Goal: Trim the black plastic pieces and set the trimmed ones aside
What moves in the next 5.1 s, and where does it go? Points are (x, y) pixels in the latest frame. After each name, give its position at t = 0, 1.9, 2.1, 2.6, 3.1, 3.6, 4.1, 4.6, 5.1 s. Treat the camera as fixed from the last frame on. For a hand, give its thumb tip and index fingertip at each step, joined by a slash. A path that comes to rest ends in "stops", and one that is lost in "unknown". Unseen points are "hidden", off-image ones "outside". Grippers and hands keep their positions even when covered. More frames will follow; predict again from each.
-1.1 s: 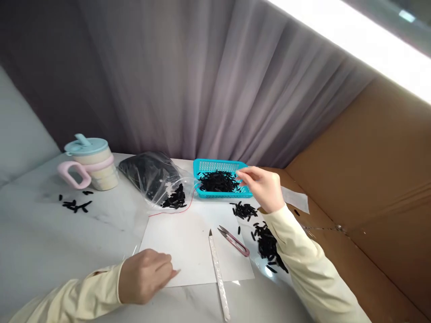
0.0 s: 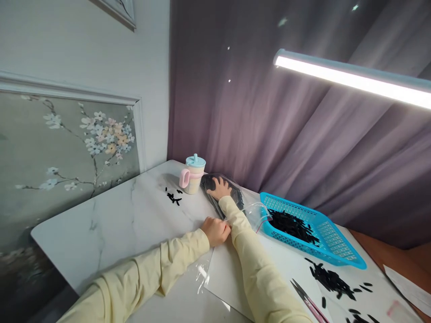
heap of black plastic pieces: hidden (249, 221) (259, 245) (243, 262) (249, 269) (254, 280) stops
left hand: (228, 231)/(223, 228) (229, 226)/(225, 224) (229, 226)/(225, 224) (234, 239)/(226, 241) (239, 243)/(239, 240) (246, 242)/(248, 238) (266, 249)/(266, 245) (272, 273)/(270, 270) (271, 266)/(264, 266)
right hand: (211, 188)/(215, 179) (241, 209)/(240, 208) (244, 226)/(244, 227) (238, 264)/(235, 246) (242, 266)/(241, 245) (282, 276)/(276, 266) outside outside outside

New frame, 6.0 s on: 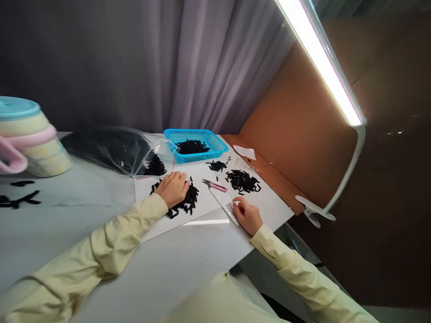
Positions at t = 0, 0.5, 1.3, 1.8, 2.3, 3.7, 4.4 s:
small handful of black plastic pieces: hidden hidden (174, 172) (179, 173) (184, 174) (191, 199) (196, 204)
black plastic piece: hidden hidden hidden hidden hidden (200, 184) (203, 195)
left hand: (188, 180)/(184, 183) (186, 171)/(179, 179) (183, 166)/(177, 179) (188, 165)/(181, 175) (186, 148)/(184, 160) (198, 183)/(190, 208) (203, 186)/(197, 211)
right hand: (234, 203)/(231, 203) (233, 199)/(227, 199) (230, 210)/(225, 208) (241, 209)/(235, 205) (190, 190)/(196, 194) (203, 186)/(196, 182) (203, 196)/(206, 197)

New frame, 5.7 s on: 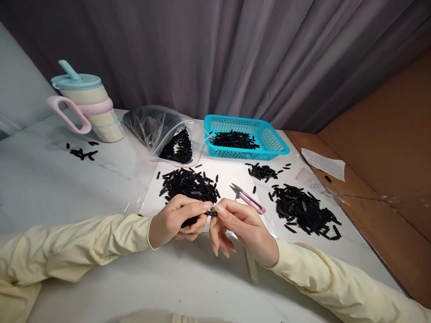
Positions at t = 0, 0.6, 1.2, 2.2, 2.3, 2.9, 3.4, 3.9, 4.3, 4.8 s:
small handful of black plastic pieces: (190, 221) (194, 212) (194, 213) (192, 211) (191, 211) (193, 211) (193, 212) (193, 213) (189, 209) (189, 211)
black plastic piece: (211, 213) (210, 206) (211, 204) (207, 205) (207, 205) (208, 205) (210, 206) (211, 210) stops
left hand: (211, 202)/(185, 230) (210, 193)/(190, 220) (210, 196)/(196, 219) (210, 196)/(190, 216) (210, 196)/(192, 217) (209, 196)/(194, 220) (211, 196)/(198, 221) (212, 199)/(198, 224) (207, 195)/(190, 222) (208, 203)/(188, 224)
right hand: (218, 207)/(219, 226) (213, 203)/(216, 220) (215, 200)/(217, 214) (214, 203)/(210, 213) (213, 206)/(208, 214) (218, 206)/(208, 212) (215, 200)/(212, 219) (215, 212)/(211, 223) (217, 212)/(214, 224) (219, 210)/(218, 225)

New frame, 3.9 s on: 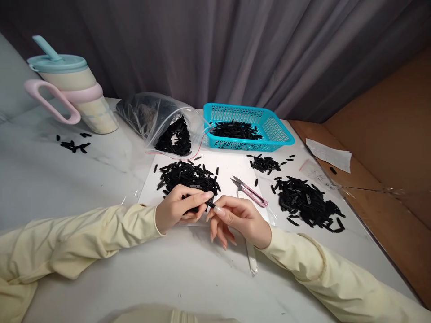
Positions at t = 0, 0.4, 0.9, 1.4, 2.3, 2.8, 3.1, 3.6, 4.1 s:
small handful of black plastic pieces: (192, 208) (187, 204) (188, 205) (188, 206) (189, 207) (189, 207) (190, 208) (189, 206) (186, 201)
black plastic piece: (211, 205) (212, 204) (212, 204) (211, 206) (209, 208) (210, 205) (210, 206) (213, 203) (244, 123)
left hand: (211, 193)/(197, 219) (207, 189)/(188, 217) (208, 197)/(187, 220) (208, 198)/(189, 221) (209, 196)/(191, 222) (209, 196)/(191, 222) (209, 197)/(191, 222) (207, 190)/(191, 218) (203, 170)/(184, 210)
right hand: (215, 206)/(211, 218) (217, 207)/(214, 218) (220, 204)/(218, 220) (218, 205)/(214, 219) (216, 210)/(207, 218) (215, 209)/(208, 210) (214, 214)/(204, 207) (219, 209)/(208, 200) (242, 127)/(240, 122)

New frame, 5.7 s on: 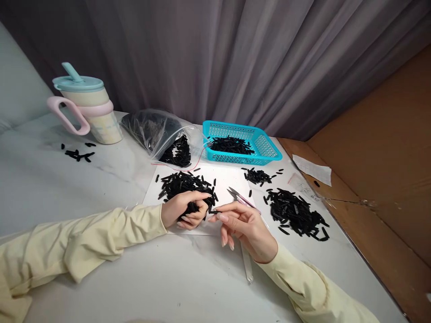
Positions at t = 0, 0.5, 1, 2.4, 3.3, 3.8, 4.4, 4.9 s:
small handful of black plastic pieces: (191, 208) (186, 212) (186, 211) (192, 222) (192, 214) (193, 215) (192, 208) (193, 207)
black plastic piece: (214, 212) (213, 212) (220, 204) (215, 217) (212, 209) (213, 210) (308, 216) hidden
left hand: (213, 194)/(190, 214) (209, 205)/(192, 209) (206, 208)/(194, 210) (217, 210)/(197, 223) (212, 202)/(192, 214) (213, 203)/(193, 215) (213, 193)/(194, 211) (210, 186)/(199, 210)
right hand: (221, 215)/(217, 213) (221, 215)/(215, 207) (225, 209)/(221, 204) (220, 213)/(218, 215) (220, 212)/(214, 219) (219, 210)/(217, 220) (313, 214)/(308, 214) (190, 208)/(194, 208)

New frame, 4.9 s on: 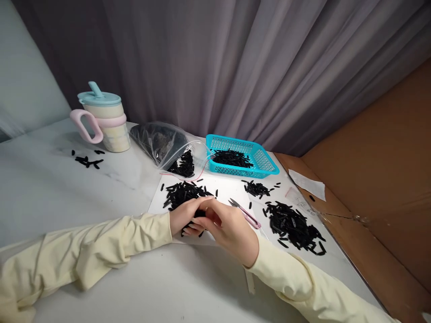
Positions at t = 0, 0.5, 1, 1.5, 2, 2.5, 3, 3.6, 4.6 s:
small handful of black plastic pieces: (198, 215) (200, 220) (197, 226) (198, 221) (199, 221) (198, 219) (197, 219) (196, 216) (199, 222)
black plastic piece: hidden (216, 211) (215, 220) (214, 218) (214, 219) (236, 212) (315, 222) hidden hidden
left hand: (214, 196)/(203, 219) (220, 199)/(204, 226) (221, 212)/(197, 225) (218, 212)/(195, 224) (218, 213)/(195, 225) (218, 206)/(196, 222) (218, 200)/(197, 223) (208, 184)/(206, 219) (221, 206)/(196, 227)
right hand: (196, 217)/(200, 217) (217, 214)/(222, 221) (220, 216)/(223, 226) (221, 217)/(218, 226) (222, 217)/(218, 227) (248, 215)/(243, 223) (313, 219)/(311, 221) (195, 218)/(201, 215) (223, 235)/(228, 235)

